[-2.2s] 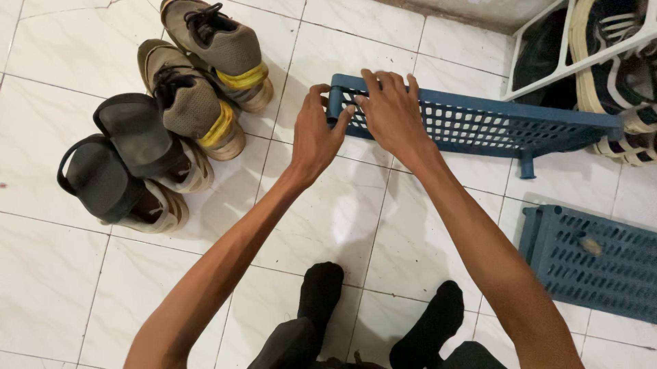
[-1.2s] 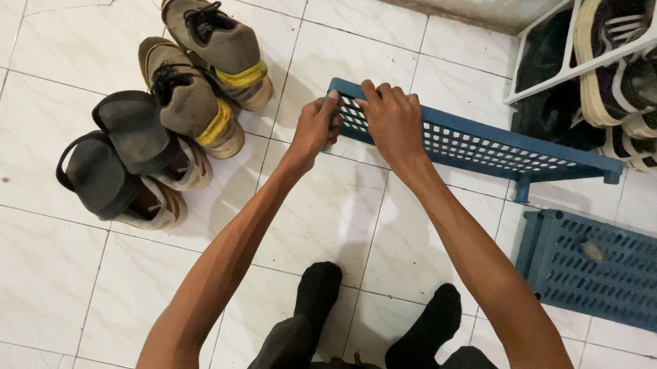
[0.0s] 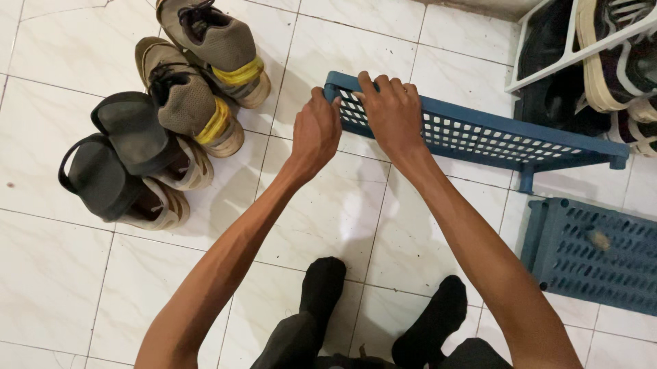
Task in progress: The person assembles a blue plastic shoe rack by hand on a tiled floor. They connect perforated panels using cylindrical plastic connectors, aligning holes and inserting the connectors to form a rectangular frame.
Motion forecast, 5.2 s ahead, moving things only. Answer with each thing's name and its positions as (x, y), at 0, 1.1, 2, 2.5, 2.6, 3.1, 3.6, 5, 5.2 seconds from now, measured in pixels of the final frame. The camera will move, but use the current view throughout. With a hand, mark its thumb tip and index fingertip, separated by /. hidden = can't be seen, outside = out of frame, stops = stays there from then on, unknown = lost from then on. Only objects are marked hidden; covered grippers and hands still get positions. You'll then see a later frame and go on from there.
blue perforated rack panel: (472, 131) (472, 117) (474, 116) (471, 113) (471, 114) (470, 120) (461, 121) stops
blue cylindrical plastic connector: (330, 94) (328, 100) (329, 100) (325, 102) (330, 104) (385, 113) (468, 142) (565, 250) (565, 250)
left hand: (338, 100)/(327, 104) (340, 102)/(329, 110) (342, 103)/(322, 94) (324, 98)/(329, 107) (333, 102)/(330, 107) (396, 118)/(385, 111) (488, 153)/(481, 140) (500, 152)/(511, 132) (479, 144)/(490, 124)
right hand: (356, 94)/(363, 76) (380, 88)/(364, 69) (381, 84)/(367, 70) (375, 81)/(368, 70) (371, 82)/(369, 71) (410, 100)/(432, 69) (500, 135)/(493, 146) (548, 141)/(572, 121) (522, 121)/(530, 95)

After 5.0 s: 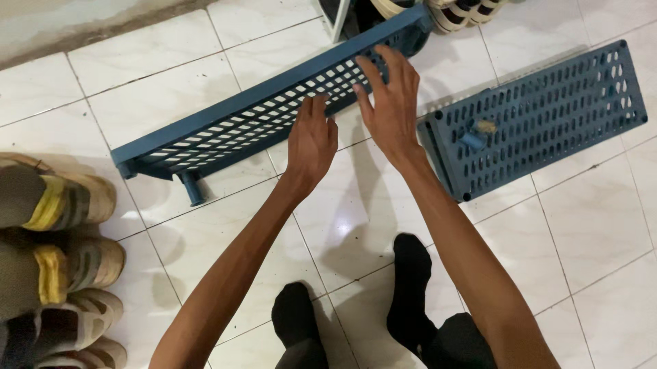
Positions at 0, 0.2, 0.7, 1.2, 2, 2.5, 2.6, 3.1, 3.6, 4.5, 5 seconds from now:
blue perforated rack panel: (275, 111) (275, 115) (235, 141) (237, 139) (240, 136) (232, 140) (234, 139) (233, 140) stops
blue cylindrical plastic connector: (392, 91) (392, 91) (392, 91) (392, 91) (392, 91) (368, 129) stops
left hand: (330, 119)/(326, 96) (303, 126)/(297, 104) (259, 169)/(246, 145) (260, 183)/(257, 164) (263, 176)/(260, 168) (341, 161)/(337, 136) (344, 156)/(343, 133) (328, 154)/(344, 141) stops
right hand: (358, 86)/(360, 59) (323, 83)/(309, 59) (262, 96)/(248, 87) (254, 87)/(240, 80) (279, 105)/(280, 102) (350, 130)/(375, 123) (353, 129)/(374, 127) (355, 134)/(368, 130) (349, 133)/(371, 128) (349, 127)/(361, 119) (358, 123)/(364, 122)

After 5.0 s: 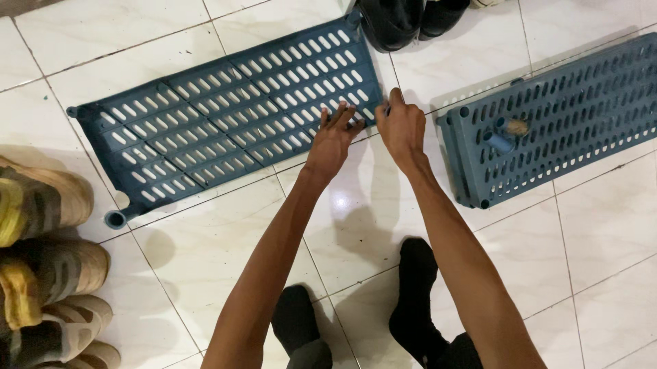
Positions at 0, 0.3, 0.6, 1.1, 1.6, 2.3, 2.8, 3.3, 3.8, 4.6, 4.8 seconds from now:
right hand: (384, 104)/(391, 104) (379, 111)/(383, 103) (366, 102)/(391, 105) (378, 105)/(383, 106) (366, 101)/(390, 112) (372, 109)/(377, 98) (373, 101)/(386, 101) (364, 105)/(388, 103) (368, 107)/(379, 100) (373, 108)/(375, 101) (372, 112)/(372, 100)

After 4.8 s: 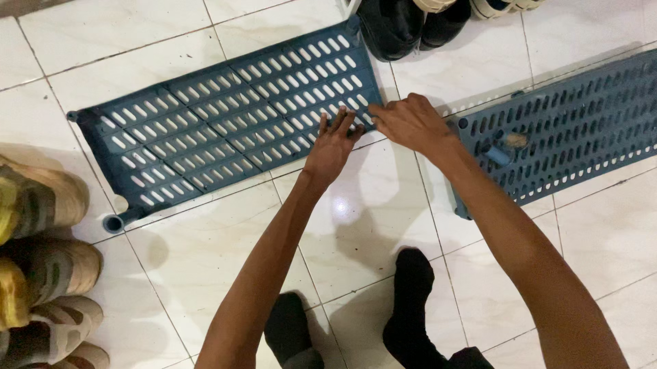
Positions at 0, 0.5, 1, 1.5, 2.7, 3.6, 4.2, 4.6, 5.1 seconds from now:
blue cylindrical plastic connector: (386, 119) (392, 118) (392, 117) (390, 111) (390, 108) (389, 103) (392, 104) (423, 89) (506, 142)
left hand: (346, 140)/(359, 126) (347, 141)/(361, 126) (345, 137)/(359, 124) (345, 138)/(358, 125) (342, 138)/(360, 125) (342, 137)/(359, 124) (342, 136)/(359, 123) (341, 137)/(359, 124) (360, 139)/(363, 124)
right hand: (376, 121)/(377, 108) (378, 110)/(391, 114) (372, 116)/(388, 107) (377, 96)/(387, 100) (371, 111)/(376, 106) (370, 105)/(385, 106) (378, 79)/(388, 96) (417, 92)/(420, 79) (487, 142)/(512, 127)

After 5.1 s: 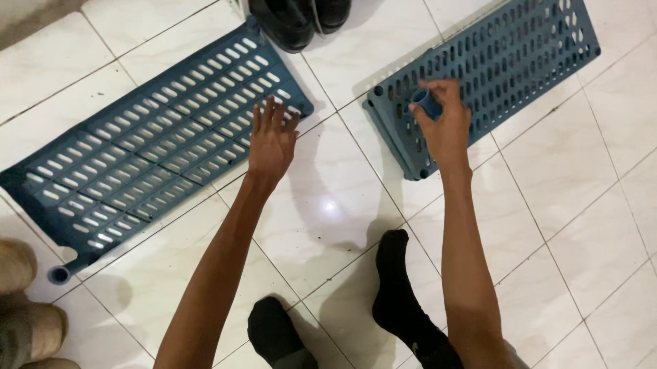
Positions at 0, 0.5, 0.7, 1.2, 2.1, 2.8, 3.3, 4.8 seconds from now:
blue perforated rack panel: (159, 152) (161, 138) (161, 138) (161, 138) (161, 138) (163, 116) (157, 113) (166, 97)
blue cylindrical plastic connector: (426, 101) (452, 112) (450, 113) (440, 121) (418, 137) stops
blue cylindrical plastic connector: (64, 273) (64, 273) (64, 273) (64, 273) (64, 273) (53, 258) (47, 254) (42, 231)
left hand: (297, 133)/(295, 117) (369, 123)/(373, 109) (371, 125)/(376, 110) (342, 115)/(345, 101) (49, 245)/(17, 231) (77, 266)/(35, 260) (50, 264)/(5, 260) outside/(43, 232)
right hand: (410, 106)/(427, 86) (443, 116)/(455, 97) (446, 115)/(458, 97) (430, 89)/(428, 84) (87, 206)/(84, 202) (41, 285)/(10, 278) (53, 260)/(9, 247) (90, 231)/(81, 228)

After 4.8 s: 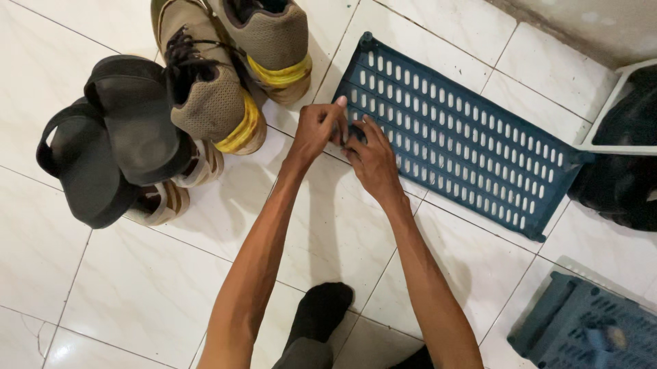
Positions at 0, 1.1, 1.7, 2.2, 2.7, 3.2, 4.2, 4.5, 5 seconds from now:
blue perforated rack panel: (455, 137) (465, 169) (457, 168) (459, 162) (462, 165) (462, 171) (465, 168) stops
blue cylindrical plastic connector: (338, 125) (332, 135) (330, 123) (328, 113) (333, 107) (330, 112) stops
left hand: (344, 96)/(343, 129) (337, 100)/(340, 134) (322, 96)/(338, 135) (338, 127)/(352, 109) (342, 116)/(336, 108) (332, 123)/(336, 121) (332, 129)/(328, 125) (340, 130)/(320, 122) (336, 129)/(327, 113)
right hand: (344, 152)/(345, 145) (339, 176)/(347, 162) (343, 175)/(345, 161) (343, 169)/(352, 157) (345, 164)/(355, 155) (342, 169)/(355, 163) (339, 173)/(356, 152) (339, 172)/(354, 153) (339, 175)/(353, 158)

